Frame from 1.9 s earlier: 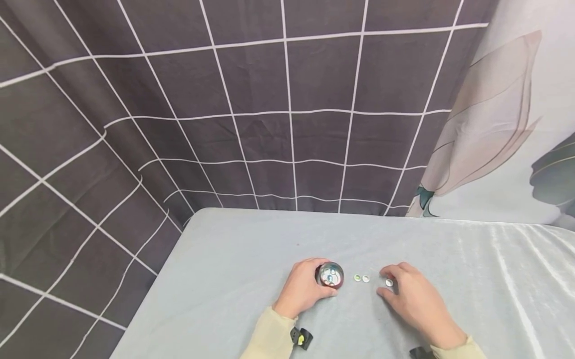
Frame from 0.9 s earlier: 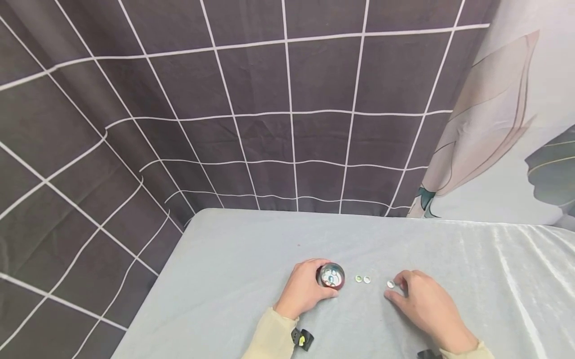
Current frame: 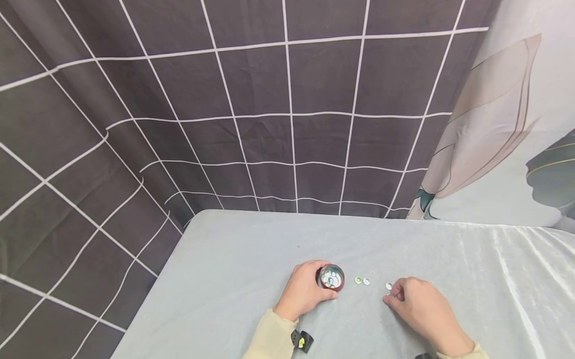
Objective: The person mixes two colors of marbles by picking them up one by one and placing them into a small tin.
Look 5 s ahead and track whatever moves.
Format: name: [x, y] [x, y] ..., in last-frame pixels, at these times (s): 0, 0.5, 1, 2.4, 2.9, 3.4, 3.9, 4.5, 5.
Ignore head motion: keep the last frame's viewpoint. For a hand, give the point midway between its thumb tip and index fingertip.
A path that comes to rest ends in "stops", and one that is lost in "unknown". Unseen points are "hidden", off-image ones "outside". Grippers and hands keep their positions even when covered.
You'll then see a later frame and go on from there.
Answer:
small white button: hidden hidden hidden hidden hidden hidden [369, 278] [358, 272] [356, 275]
right hand: [395, 302] [397, 302] [394, 301] [388, 295] [384, 291] [380, 287] [374, 281] [362, 276] [361, 277]

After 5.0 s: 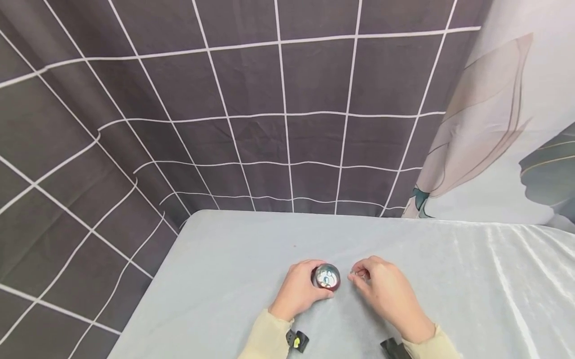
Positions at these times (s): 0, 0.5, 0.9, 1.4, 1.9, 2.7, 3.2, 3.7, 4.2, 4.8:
small white button: [351, 274] [348, 274] [345, 273] [343, 275] [338, 276] [335, 278] [335, 280] hidden hidden hidden
right hand: [356, 277] [353, 277] [349, 278] [346, 279] [341, 280] [337, 282] [338, 282] [346, 278] [353, 279] [365, 283]

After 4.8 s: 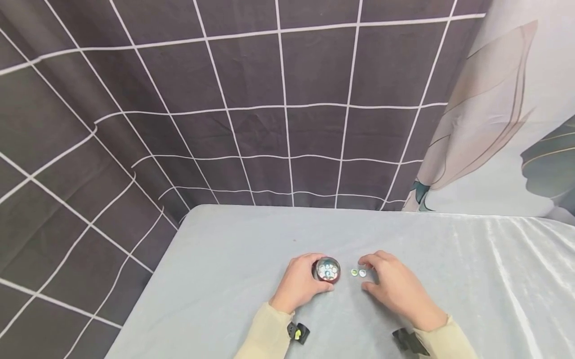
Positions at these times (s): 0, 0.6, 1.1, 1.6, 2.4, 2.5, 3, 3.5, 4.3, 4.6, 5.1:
right hand: [366, 276] [377, 282] [381, 281] [385, 282] [388, 283] stops

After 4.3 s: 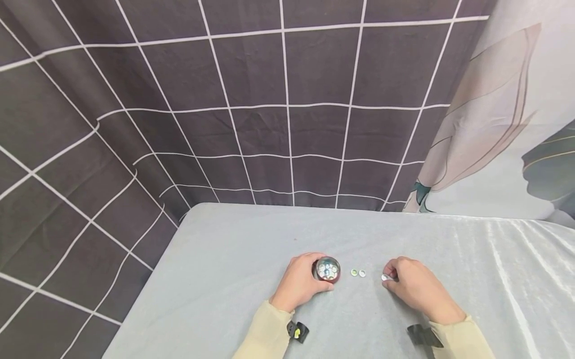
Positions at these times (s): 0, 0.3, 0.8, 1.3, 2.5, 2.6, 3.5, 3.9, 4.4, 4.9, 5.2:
small white button: [385, 277] [385, 278] [385, 277] [386, 276] [384, 270] [383, 269] [375, 268] [369, 269] [363, 268] [359, 268] [355, 268]
right hand: [390, 282] [390, 282] [390, 283] [390, 281] [390, 273] [389, 273] [379, 272] [372, 273] [367, 274] [363, 273] [359, 272]

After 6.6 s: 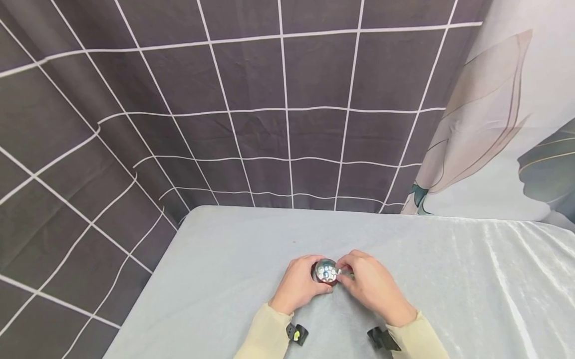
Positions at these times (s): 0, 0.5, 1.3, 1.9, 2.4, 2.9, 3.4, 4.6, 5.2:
right hand: [342, 274] [339, 276] [340, 276] [341, 276] [349, 276] [356, 276] [359, 275] [363, 281] [363, 281]

